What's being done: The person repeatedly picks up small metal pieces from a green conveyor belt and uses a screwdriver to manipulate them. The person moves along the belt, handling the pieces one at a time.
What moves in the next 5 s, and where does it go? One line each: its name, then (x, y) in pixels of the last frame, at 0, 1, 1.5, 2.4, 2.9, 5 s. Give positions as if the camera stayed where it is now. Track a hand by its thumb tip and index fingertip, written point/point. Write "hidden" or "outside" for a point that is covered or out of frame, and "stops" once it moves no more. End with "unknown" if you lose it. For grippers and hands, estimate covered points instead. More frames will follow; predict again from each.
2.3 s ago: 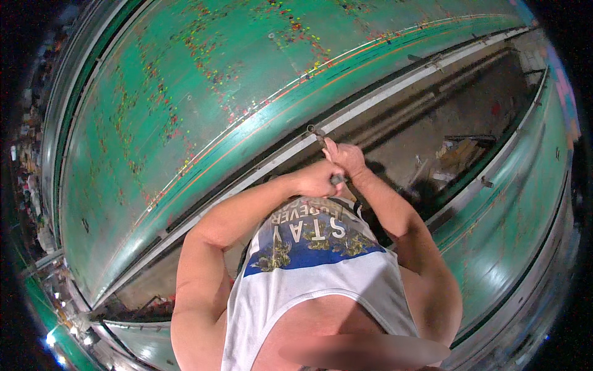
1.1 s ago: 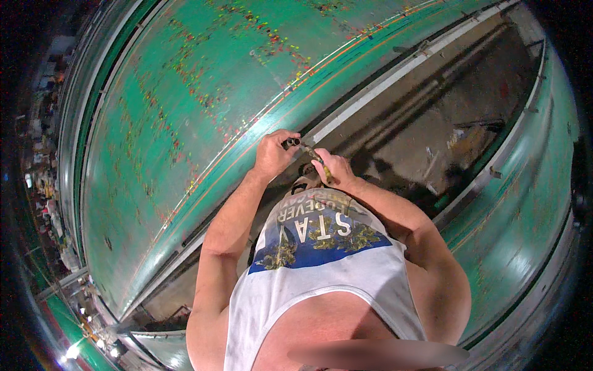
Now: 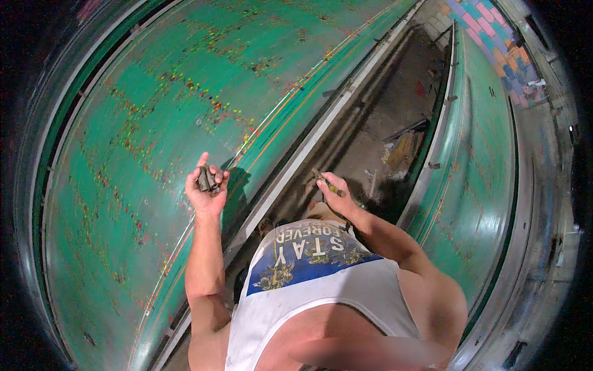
socket wrench with yellow handle: (328, 184) (351, 107) (349, 110) (377, 110) (397, 68) (400, 60)
bunch of small metal clamps: (207, 180) (329, 91) (339, 90) (319, 71) (332, 61) (350, 7)
left hand: (197, 170)/(206, 159) (332, 99)/(328, 89) (340, 99)/(340, 90) (310, 68)/(308, 65) (323, 53)/(316, 53) (338, 5)/(335, 4)
right hand: (318, 187)/(319, 180) (353, 105)/(349, 107) (350, 114)/(349, 105) (369, 107)/(369, 107) (392, 63)/(387, 66) (396, 57)/(393, 56)

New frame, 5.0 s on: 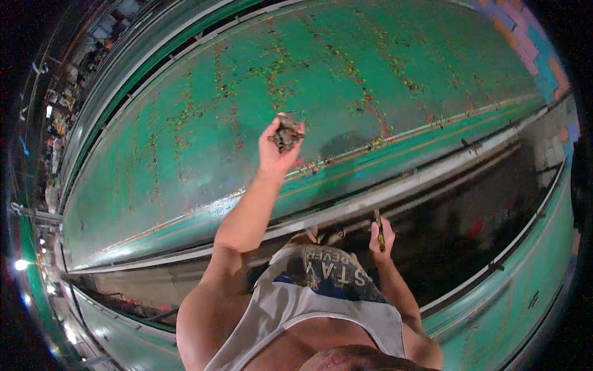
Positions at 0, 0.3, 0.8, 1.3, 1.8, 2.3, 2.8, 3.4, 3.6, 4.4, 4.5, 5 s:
socket wrench with yellow handle: (380, 230) (376, 241) (381, 254) (387, 245) (443, 205) (475, 182) (476, 174) (464, 164) (463, 168) (459, 169) (461, 168) (505, 152)
bunch of small metal clamps: (286, 134) (248, 112) (250, 75) (250, 81) stops
left hand: (280, 121)/(283, 116) (243, 103)/(242, 101) (266, 84)/(259, 70) (309, 115)/(298, 96) (307, 134)/(290, 124) (330, 134)/(311, 125) (361, 119)/(359, 114) (500, 180)/(501, 175) (494, 193)/(494, 187) (491, 208)/(487, 208) (487, 199)/(484, 196) (482, 213)/(483, 210)
right hand: (375, 224)/(377, 218) (371, 240)/(373, 233) (371, 252)/(375, 245) (379, 245)/(381, 235) (438, 205)/(440, 199) (472, 175)/(467, 175) (473, 169)/(469, 171) (467, 175)/(465, 177) (467, 175)/(463, 177) (461, 178)/(463, 167) (465, 179)/(466, 168) (498, 154)/(493, 149)

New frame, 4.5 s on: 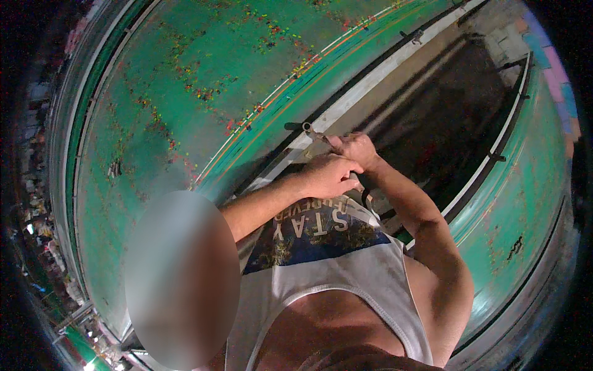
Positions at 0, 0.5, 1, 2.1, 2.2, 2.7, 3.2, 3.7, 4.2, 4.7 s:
socket wrench with yellow handle: (324, 140) (288, 171) (261, 212) (335, 145) (335, 144) (330, 144) (325, 147) (363, 153) (425, 88) (421, 62)
small metal clamp: (294, 126) (294, 126) (294, 126) (294, 126) (303, 127) (303, 128) (303, 129) (285, 102) (314, 78) (389, 40)
left hand: (355, 187)/(354, 180) (347, 211)/(351, 204) (346, 221)/(352, 215) (302, 137)/(295, 108) (310, 139)/(309, 113) (307, 135)/(308, 120) (313, 133)/(310, 121) (296, 98)/(293, 99) (318, 66)/(317, 71) (397, 39)/(395, 36)
right hand: (336, 152)/(332, 137) (265, 189)/(267, 174) (236, 233)/(246, 209) (329, 149)/(324, 150) (327, 147)/(323, 149) (329, 144)/(319, 149) (326, 152)/(331, 143) (350, 149)/(352, 135) (416, 82)/(414, 80) (418, 62)/(413, 62)

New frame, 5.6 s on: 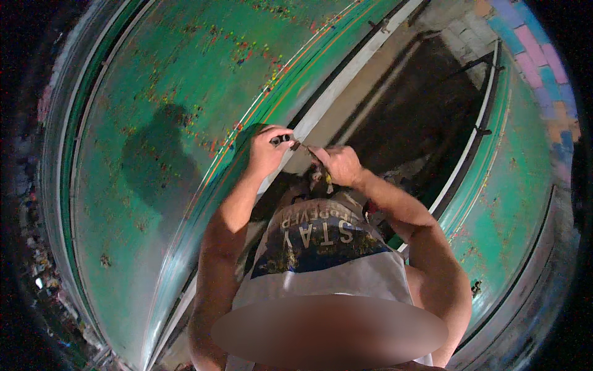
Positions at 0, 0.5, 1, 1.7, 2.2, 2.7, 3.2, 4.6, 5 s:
socket wrench with yellow handle: (314, 157) (333, 168) (366, 98) (389, 48) (388, 50) (384, 52) (391, 51) (424, 102) (419, 96)
small metal clamp: (276, 141) (221, 137) (225, 126) (349, 30) (362, 35) (358, 34) (360, 35) (198, 21) hidden
left hand: (291, 142)/(290, 130) (211, 126)/(214, 127) (213, 115)/(221, 115) (366, 37)/(356, 33) (371, 41)/(367, 31) (370, 41)/(366, 33) (373, 41)/(367, 32) (205, 21)/(195, 18) (234, 9)/(218, 0)
right hand: (318, 163)/(313, 147) (332, 182)/(330, 154) (365, 96)/(364, 89) (390, 48)/(384, 50) (385, 49)/(380, 51) (383, 54)/(381, 45) (387, 50)/(383, 53) (418, 98)/(416, 94) (415, 100)/(408, 90)

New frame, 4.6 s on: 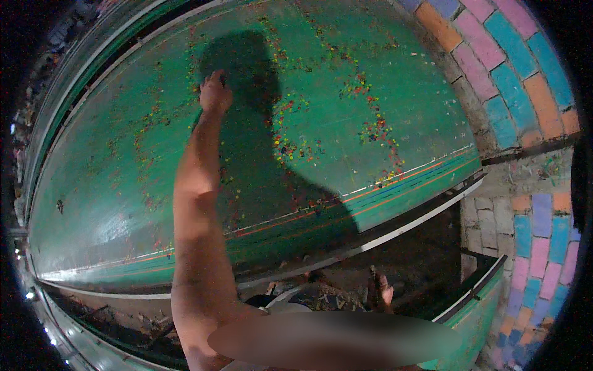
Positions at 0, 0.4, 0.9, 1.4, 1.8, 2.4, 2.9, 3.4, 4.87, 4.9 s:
socket wrench with yellow handle: (376, 286) (373, 283) (403, 270) (489, 271) (474, 312) (473, 298) (468, 285) (463, 286) stops
left hand: (227, 85)/(222, 72) (257, 96)/(247, 74) (264, 146)/(247, 125) (356, 122)/(340, 101) (507, 167)/(507, 165) (482, 294)/(480, 304) (468, 287)/(463, 301) (468, 288)/(463, 300) (462, 295)/(459, 304) (462, 295)/(459, 303)
right hand: (374, 280)/(377, 273) (368, 283)/(368, 271) (397, 268)/(402, 256) (491, 264)/(496, 260) (477, 307)/(480, 309) (473, 297)/(472, 306) (470, 284)/(465, 289) (464, 287)/(466, 286) (461, 287)/(460, 286) (461, 287)/(460, 286)

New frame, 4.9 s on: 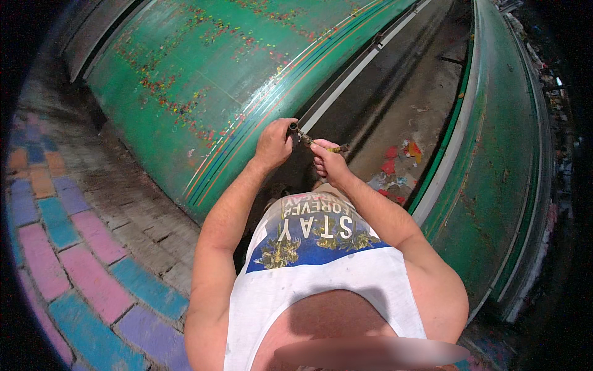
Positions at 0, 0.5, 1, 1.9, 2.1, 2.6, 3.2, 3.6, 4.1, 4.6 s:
socket wrench with yellow handle: (320, 145) (315, 149) (314, 147) (359, 127) (374, 107) (386, 64) (387, 63) (390, 70) (391, 79) (396, 79)
small metal clamp: (292, 129) (291, 132) (290, 133) (266, 122) (269, 110) (354, 51) (369, 47) hidden hidden hidden
left hand: (289, 136)/(294, 121) (294, 141)/(294, 122) (294, 141)/(293, 124) (276, 122)/(273, 118) (279, 110)/(275, 105) (344, 43)/(347, 53) (372, 51)/(371, 43) (378, 53)/(378, 42) stops
right hand: (313, 145)/(308, 146) (313, 146)/(304, 147) (309, 148)/(306, 144) (349, 129)/(351, 117) (366, 101)/(367, 95) (384, 64)/(380, 65) (386, 61)/(379, 61) (385, 67)/(383, 58) (385, 76)/(384, 63) (390, 78)/(389, 65)

